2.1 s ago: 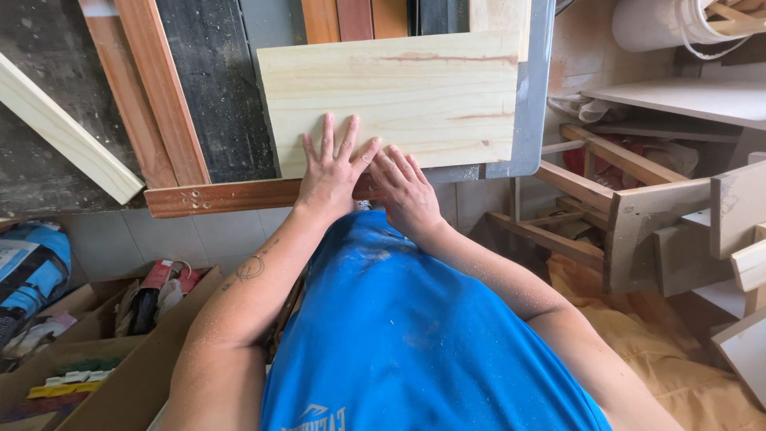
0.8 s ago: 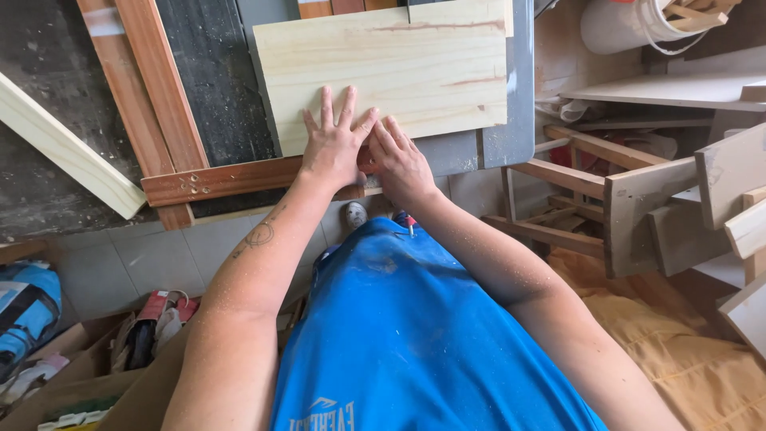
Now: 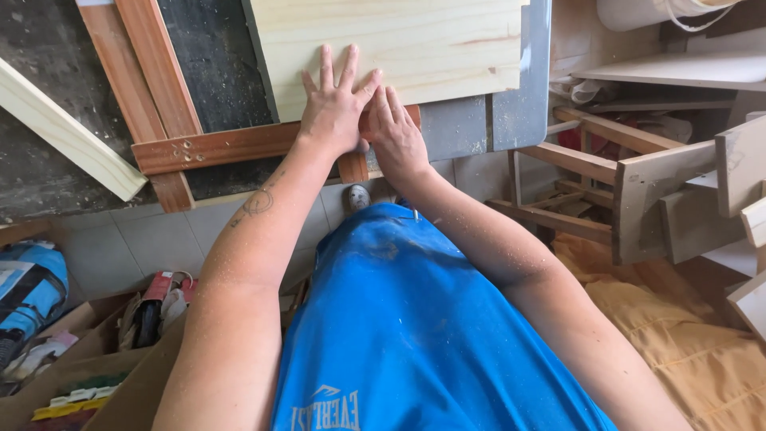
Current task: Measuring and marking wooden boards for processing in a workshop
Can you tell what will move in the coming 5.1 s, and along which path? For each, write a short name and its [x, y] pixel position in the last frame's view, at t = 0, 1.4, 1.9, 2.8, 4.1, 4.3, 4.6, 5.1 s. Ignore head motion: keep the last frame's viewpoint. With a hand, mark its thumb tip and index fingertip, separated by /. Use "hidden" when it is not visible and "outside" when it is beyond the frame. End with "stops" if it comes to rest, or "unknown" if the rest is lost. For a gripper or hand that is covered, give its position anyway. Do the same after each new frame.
large pale wooden board: [365, 43] [366, 24] [369, 9] outside outside outside [340, 50] [349, 62]
small pale wooden board with knots: hidden hidden hidden outside outside outside [498, 5] [489, 37]
reddish wooden saw sled: [275, 140] [265, 102] [259, 75] [252, 55] [253, 47] [259, 83] [275, 149] [283, 157]
left hand: [367, 147]/[379, 72] [362, 110]/[373, 24] [361, 91]/outside [358, 69]/outside [360, 65]/outside [367, 99]/[372, 8] [379, 154]/[380, 83] [304, 92]/[249, 75]
right hand: [379, 130]/[373, 95] [383, 96]/[368, 54] outside/[537, 8] outside outside [544, 13]/[544, 17] [539, 61]/[538, 61] [534, 87]/[535, 86]

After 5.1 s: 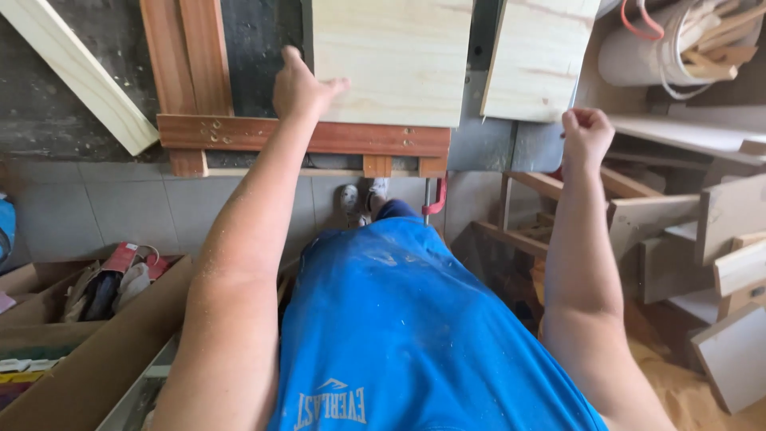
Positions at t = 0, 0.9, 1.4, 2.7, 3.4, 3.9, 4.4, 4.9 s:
large pale wooden board: [390, 57] [143, 128] outside outside stops
small pale wooden board with knots: [539, 57] [480, 81] [480, 81] [480, 81] [524, 103] [540, 85] [477, 140] [291, 125]
reddish wooden saw sled: [304, 136] [304, 136] [304, 136] [304, 136] [323, 149] [327, 158] [331, 163] [331, 163]
long narrow pale wooden strip: [79, 72] [79, 72] [44, 47] [75, 28] stops
left hand: [345, 78]/[293, 51] [37, 184]/[47, 184] outside [179, 191]/[166, 169] [287, 165]/[283, 133] [317, 178]/[304, 144] [460, 215]/[445, 188] [259, 181]/[263, 176]
right hand: [563, 112]/[563, 111] [214, 222]/[216, 193] [89, 121]/[90, 58] [208, 195]/[223, 185] [496, 106]/[572, 111] [490, 97]/[568, 84] [447, 215]/[492, 183] [333, 170]/[335, 156]

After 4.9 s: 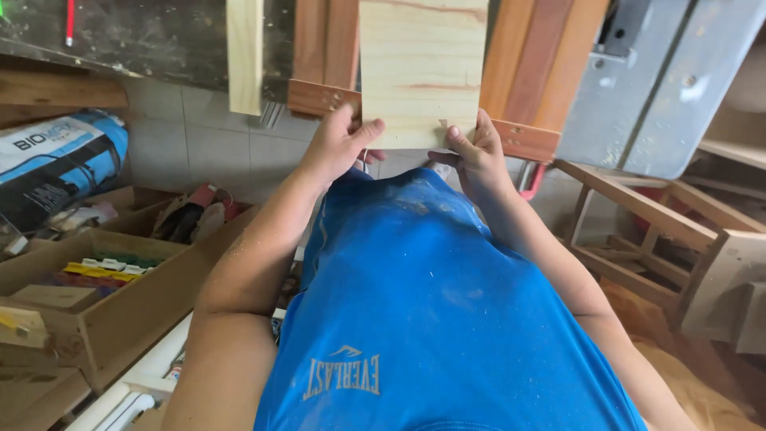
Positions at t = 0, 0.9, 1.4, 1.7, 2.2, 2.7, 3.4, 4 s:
small pale wooden board with knots: [421, 72] [284, 43] [274, 37] stops
red pencil: [69, 20] hidden hidden hidden hidden [69, 21] [190, 50] outside
green tape measure: hidden hidden hidden hidden [16, 9] [71, 46] [244, 75] [330, 7]
left hand: [385, 118]/[381, 118] [240, 99]/[236, 87] [120, 60]/[108, 54] [89, 24]/[79, 17] [17, 5]/outside [111, 75]/[98, 46] [220, 76]/[210, 77] outside/[216, 4]
right hand: [449, 124]/[452, 111] [297, 96]/[326, 102] [300, 110]/[320, 118] [262, 110]/[275, 118] [201, 111]/[213, 115] [152, 125]/[175, 82] [250, 91]/[263, 91] [345, 17]/[356, 33]

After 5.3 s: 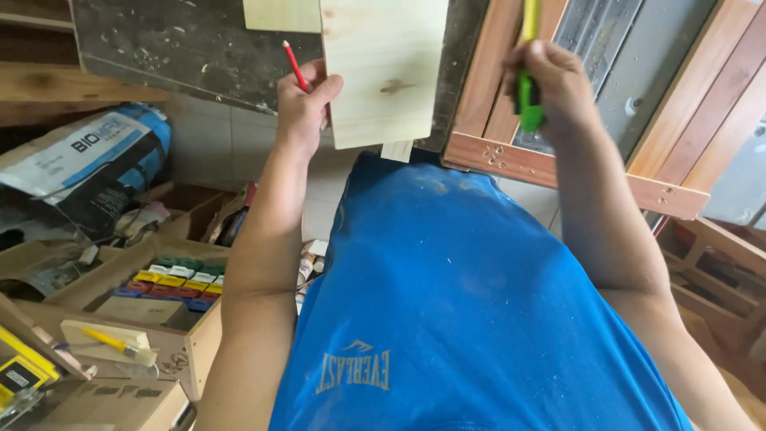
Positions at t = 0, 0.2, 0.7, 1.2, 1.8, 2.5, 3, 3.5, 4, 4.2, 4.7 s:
small pale wooden board with knots: [383, 66] [409, 80] [430, 100] stops
red pencil: [297, 68] [326, 73] [360, 79] [321, 74] [350, 115] [341, 79] [345, 37] [398, 11] [410, 8] [412, 7] [434, 22]
green tape measure: [529, 103] [571, 123] [572, 155] [528, 158] [523, 142] [520, 111] [529, 90] [531, 86] stops
left hand: [344, 80]/[348, 70] [365, 89]/[370, 82] [389, 94]/[394, 87] [352, 85]/[354, 91] [373, 138]/[370, 132] [363, 90]/[358, 101] [349, 65]/[349, 30] [423, 12]/[429, 19] [433, 8]/[432, 22] [439, 12]/[436, 25] [453, 32]/[453, 33]
right hand: [530, 43]/[508, 66] [563, 70]/[552, 94] [560, 111]/[549, 137] [504, 125]/[505, 147] [504, 103]/[500, 127] [495, 74]/[495, 100] [498, 57]/[498, 77] stops

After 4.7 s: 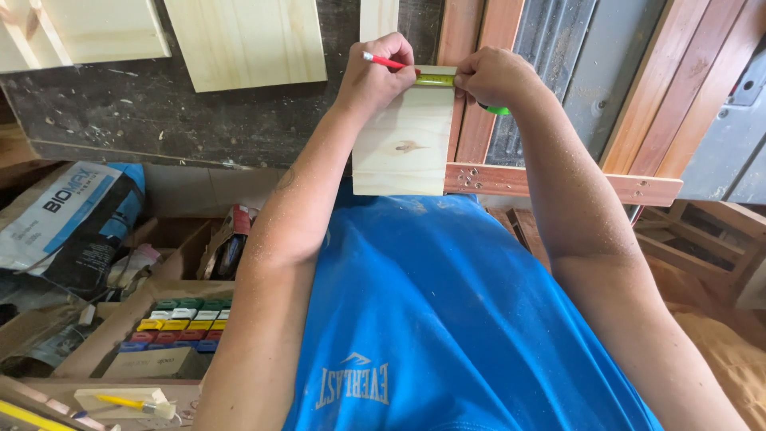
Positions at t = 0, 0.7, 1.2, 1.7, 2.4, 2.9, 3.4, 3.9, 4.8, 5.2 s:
red pencil: [389, 63] [389, 63] [390, 62] [358, 59] [343, 175] [384, 183] [385, 184] [385, 183] [375, 176] [315, 151]
green tape measure: [494, 107] [494, 108] [494, 108] [494, 118] [483, 210] [485, 210] [486, 210] [486, 210] [489, 206] [498, 125]
left hand: [409, 70]/[410, 73] [410, 68]/[410, 72] [410, 67]/[409, 72] [384, 55]/[383, 60] [367, 171]/[365, 175] [405, 184]/[402, 186] [405, 185]/[403, 186] [405, 183]/[403, 186] [400, 177]/[398, 178] [341, 139]/[340, 144]
right hand: [462, 79]/[460, 100] [463, 79]/[459, 100] [462, 79]/[460, 99] [459, 87]/[463, 108] [450, 185]/[448, 190] [446, 186]/[446, 195] [446, 186]/[443, 192] [444, 186]/[442, 191] [445, 184]/[444, 189] [460, 95]/[459, 110]

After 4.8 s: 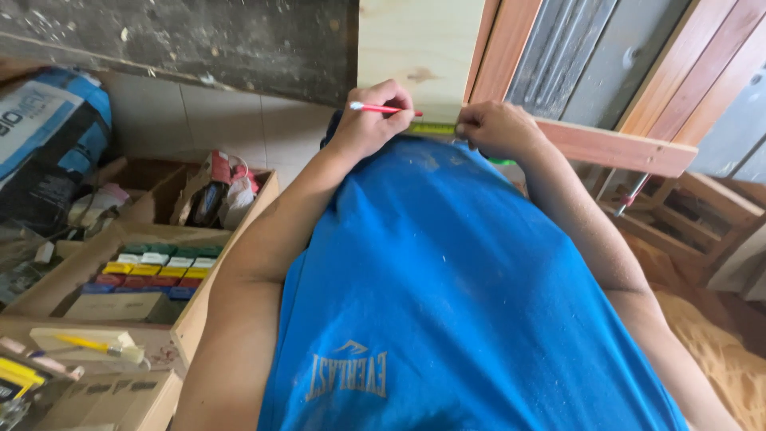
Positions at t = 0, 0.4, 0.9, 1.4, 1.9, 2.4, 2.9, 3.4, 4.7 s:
small pale wooden board with knots: [418, 60] [418, 60] [418, 60] [418, 60] [418, 60] [418, 60] [418, 60] [418, 60] [499, 57]
red pencil: [383, 109] [318, 63] [350, 6] outside outside outside outside [257, 35] [257, 35]
green tape measure: [503, 158] [528, 61] [534, 32] [536, 27] [536, 25] [537, 26] [538, 45] [481, 88] [316, 67]
left hand: [412, 113]/[409, 114] [351, 53]/[350, 59] [385, 7]/[387, 10] outside outside outside outside [281, 60]/[255, 47] [469, 98]/[464, 72]
right hand: [458, 130]/[454, 137] [490, 22]/[484, 42] [487, 7]/[486, 30] [490, 4]/[486, 30] [491, 3]/[486, 28] [491, 4]/[486, 28] [481, 14]/[486, 44] [460, 26]/[460, 51] [543, 130]/[549, 117]

